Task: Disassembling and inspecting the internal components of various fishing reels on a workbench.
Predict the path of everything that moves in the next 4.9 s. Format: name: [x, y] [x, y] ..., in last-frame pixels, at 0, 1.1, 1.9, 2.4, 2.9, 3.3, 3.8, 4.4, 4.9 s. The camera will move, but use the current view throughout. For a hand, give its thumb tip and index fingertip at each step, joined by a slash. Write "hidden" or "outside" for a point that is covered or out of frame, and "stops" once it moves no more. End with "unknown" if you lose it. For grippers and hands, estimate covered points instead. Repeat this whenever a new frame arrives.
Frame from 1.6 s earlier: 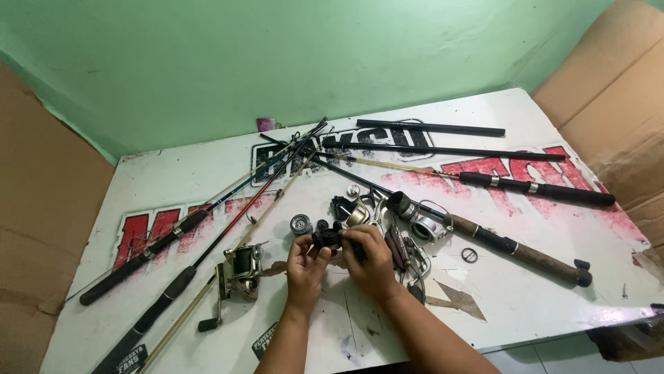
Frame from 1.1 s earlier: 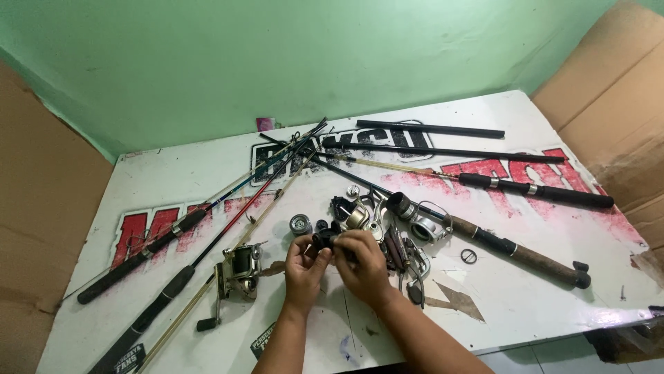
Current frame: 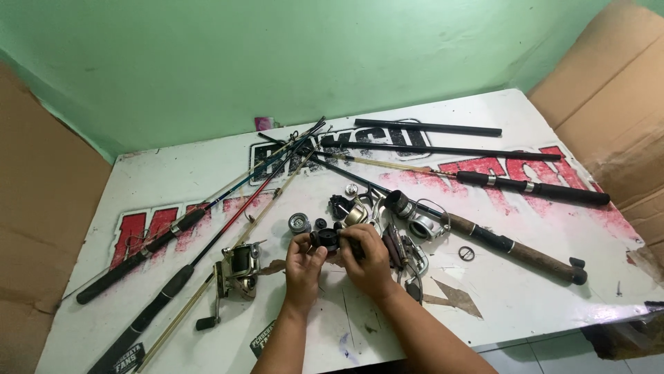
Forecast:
small dark cleaning tool: [354, 246] [351, 247] [348, 250] [350, 245] [346, 245] [341, 252] [347, 249] [343, 255] [343, 254]
left hand: [322, 249]/[313, 237] [326, 248]/[315, 243] [321, 249]/[313, 241] [327, 251]/[318, 226] [330, 249]/[319, 226] [328, 245]/[323, 230] [335, 249]/[327, 232] [323, 244]/[319, 229] [314, 242]/[315, 227]
right hand: [342, 239]/[342, 232] [342, 241]/[338, 234] [337, 245]/[336, 237] [341, 241]/[339, 233] [339, 239]/[336, 232] [330, 247]/[327, 238] [336, 242]/[332, 235] [333, 249]/[328, 242] [331, 249]/[328, 242]

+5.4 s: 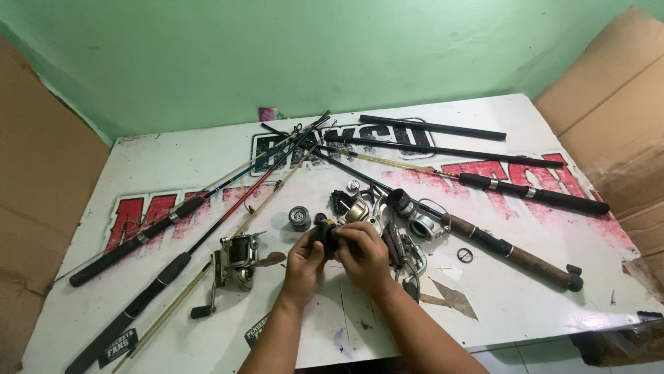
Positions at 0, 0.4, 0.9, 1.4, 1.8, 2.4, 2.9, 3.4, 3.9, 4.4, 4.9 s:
black reel spool: [326, 235] [324, 234] [322, 231] [296, 243] [292, 259] stops
silver perforated reel spool: [299, 218] [299, 218] [299, 218] [299, 218] [299, 218] [299, 218] [303, 219] [313, 218] [333, 240] [332, 232] [327, 234]
small dark cleaning tool: [351, 246] [349, 248] [349, 247] [354, 238] [355, 238] [358, 238] [367, 233] [364, 227] [361, 220] [359, 214] [348, 236]
left hand: [320, 240]/[327, 225] [314, 238]/[324, 224] [314, 236]/[322, 220] [299, 251]/[287, 233] [292, 265]/[291, 244] [285, 271]/[296, 245] [309, 227]/[305, 206] [302, 229]/[297, 210] [322, 248]/[323, 231] [326, 245]/[323, 224] [332, 249]/[325, 220]
right hand: [340, 238]/[336, 232] [338, 241]/[335, 235] [338, 240]/[334, 232] [353, 235]/[352, 230] [355, 233]/[354, 228] [354, 234]/[351, 228] [361, 226]/[360, 220] [337, 250]/[330, 248] [345, 237]/[350, 235] [355, 215]/[355, 207] [343, 234]/[342, 231]

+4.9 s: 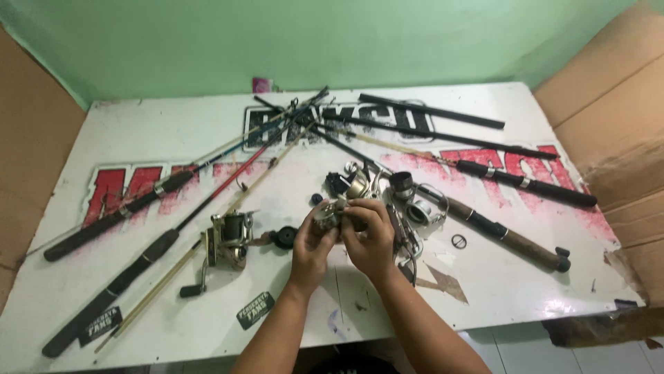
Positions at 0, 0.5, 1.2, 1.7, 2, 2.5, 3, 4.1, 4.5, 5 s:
silver perforated reel spool: [328, 215] [329, 212] [333, 216] [328, 206] [324, 205] [331, 207] [337, 198] [326, 188] [324, 188] [329, 204]
small dark cleaning tool: [352, 217] [353, 232] [355, 235] [360, 216] [358, 211] [362, 217] [366, 211] [355, 198] [353, 198] [359, 209]
left hand: [333, 231]/[326, 200] [331, 229]/[322, 198] [334, 231]/[324, 198] [333, 220]/[316, 187] [327, 219]/[315, 195] [332, 222]/[322, 200] [339, 213]/[326, 187] [322, 199]/[312, 176] [320, 198]/[311, 177] [327, 216]/[319, 193]
right hand: [345, 215]/[345, 212] [344, 228]/[345, 222] [345, 227]/[346, 222] [349, 210]/[349, 201] [346, 208]/[348, 196] [351, 212]/[349, 203] [358, 205]/[352, 198] [346, 194]/[340, 186] [344, 194]/[340, 185] [350, 208]/[343, 192]

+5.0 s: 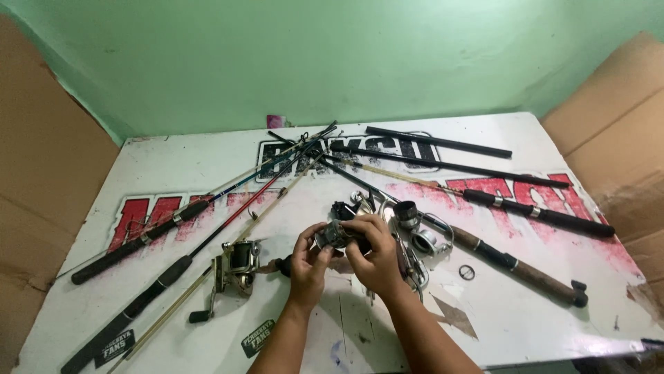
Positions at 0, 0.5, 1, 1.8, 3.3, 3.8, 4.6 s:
small dark cleaning tool: [359, 241] [358, 255] [357, 260] [362, 253] stops
left hand: [329, 248]/[322, 226] [326, 251]/[320, 230] [335, 258]/[326, 241] [339, 256]/[332, 243] [350, 263]/[335, 230] [346, 262]/[327, 224] [336, 254]/[329, 228]
right hand: [351, 240]/[343, 225] [353, 253]/[345, 242] [352, 250]/[348, 246] [354, 246]/[352, 239] stops

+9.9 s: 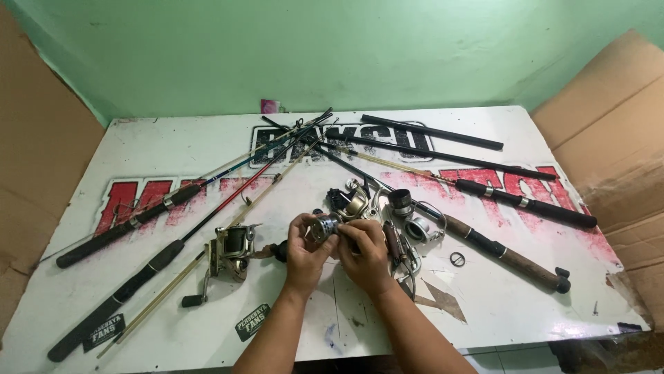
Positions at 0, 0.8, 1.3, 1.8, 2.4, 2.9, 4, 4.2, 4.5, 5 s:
left hand: [337, 239]/[314, 220] [337, 236]/[311, 225] [336, 237]/[311, 228] [330, 237]/[312, 221] [326, 235]/[319, 223] [328, 236]/[319, 221] [323, 233]/[320, 220] [323, 233]/[320, 219] [323, 231]/[318, 216] [328, 233]/[319, 216]

